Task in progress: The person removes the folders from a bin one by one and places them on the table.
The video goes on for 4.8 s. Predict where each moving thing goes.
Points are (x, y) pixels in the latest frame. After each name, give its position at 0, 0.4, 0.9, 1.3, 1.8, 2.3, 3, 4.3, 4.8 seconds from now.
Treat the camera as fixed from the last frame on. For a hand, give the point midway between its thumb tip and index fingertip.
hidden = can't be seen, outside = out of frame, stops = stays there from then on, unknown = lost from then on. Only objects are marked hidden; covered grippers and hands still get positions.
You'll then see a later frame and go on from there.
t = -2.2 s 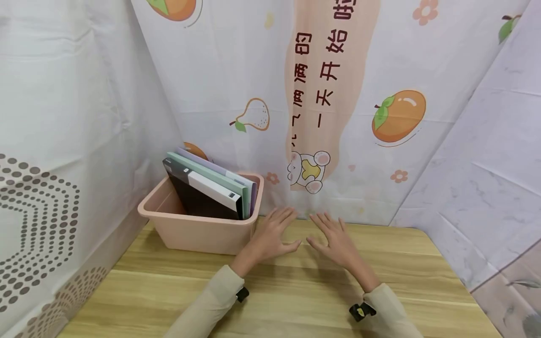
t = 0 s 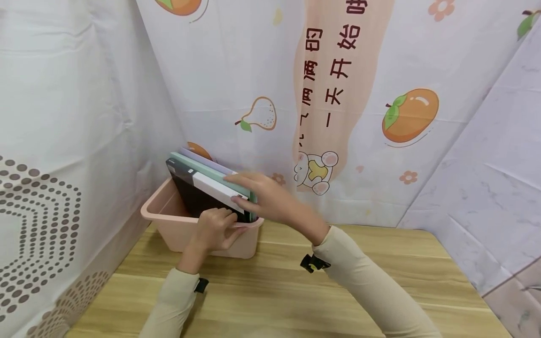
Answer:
right hand: (226, 191) (226, 197) (240, 194) (246, 193) (244, 197) (243, 198) (248, 196) (251, 196) (253, 192)

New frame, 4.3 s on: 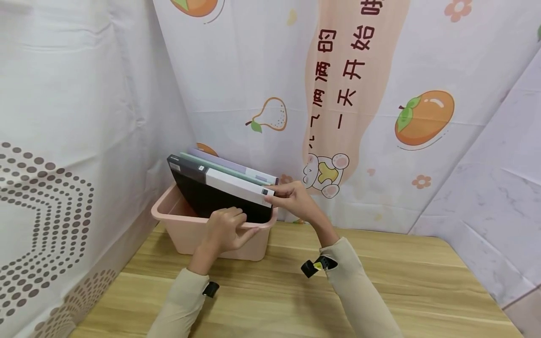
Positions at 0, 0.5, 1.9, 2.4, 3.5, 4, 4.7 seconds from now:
black folder with white spine label: (221, 193) (220, 192) (221, 184) (225, 173) (223, 172) (231, 155) (255, 146)
right hand: (261, 196) (263, 192) (268, 179) (278, 171) (282, 167) (302, 152) (338, 141)

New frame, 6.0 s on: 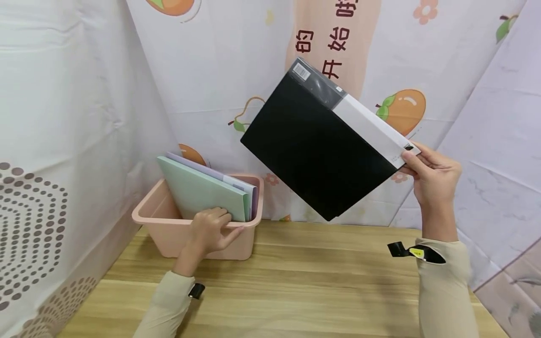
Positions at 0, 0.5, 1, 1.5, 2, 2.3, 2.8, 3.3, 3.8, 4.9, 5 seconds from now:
black folder with white spine label: (325, 141) (340, 161) (345, 182) (339, 201) (332, 217) (328, 227) (322, 232) (319, 237) (316, 238) (308, 243) (308, 243)
right hand: (408, 148) (421, 168) (425, 181) (410, 189) (398, 195) (389, 199) (379, 196) (369, 197) (365, 201) (356, 206) (357, 207)

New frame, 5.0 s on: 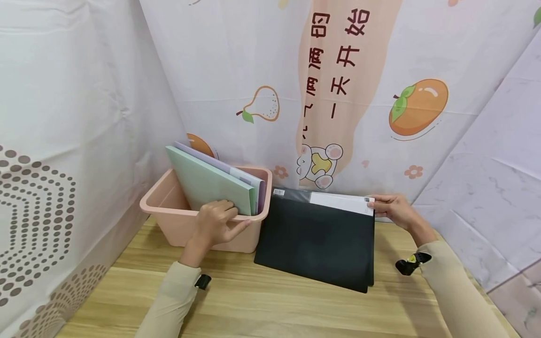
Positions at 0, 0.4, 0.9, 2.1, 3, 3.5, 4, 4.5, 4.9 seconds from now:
black folder with white spine label: (317, 238) (316, 242) (315, 246) (314, 252) stops
right hand: (369, 203) (367, 207) (364, 211) (358, 217) (357, 217) (355, 218) stops

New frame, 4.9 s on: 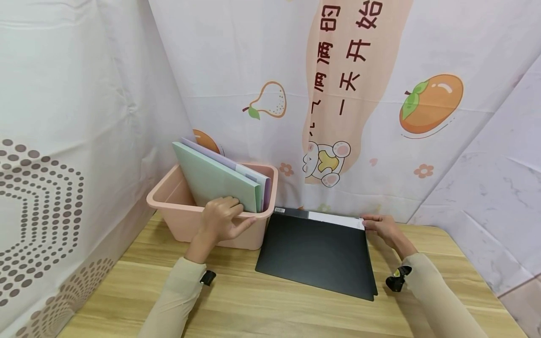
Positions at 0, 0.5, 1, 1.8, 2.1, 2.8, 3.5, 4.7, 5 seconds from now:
right hand: (362, 220) (362, 222) (361, 222) (361, 222) (361, 221) (360, 221) (359, 220) (362, 212) (360, 200)

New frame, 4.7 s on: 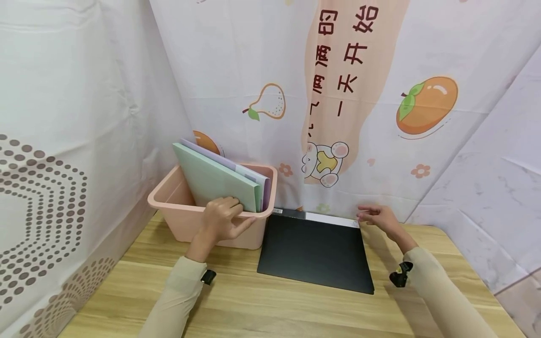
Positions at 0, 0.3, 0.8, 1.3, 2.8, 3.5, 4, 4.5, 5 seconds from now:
right hand: (360, 212) (358, 200) (344, 171) (300, 180) (251, 192) (248, 190) (254, 184) stops

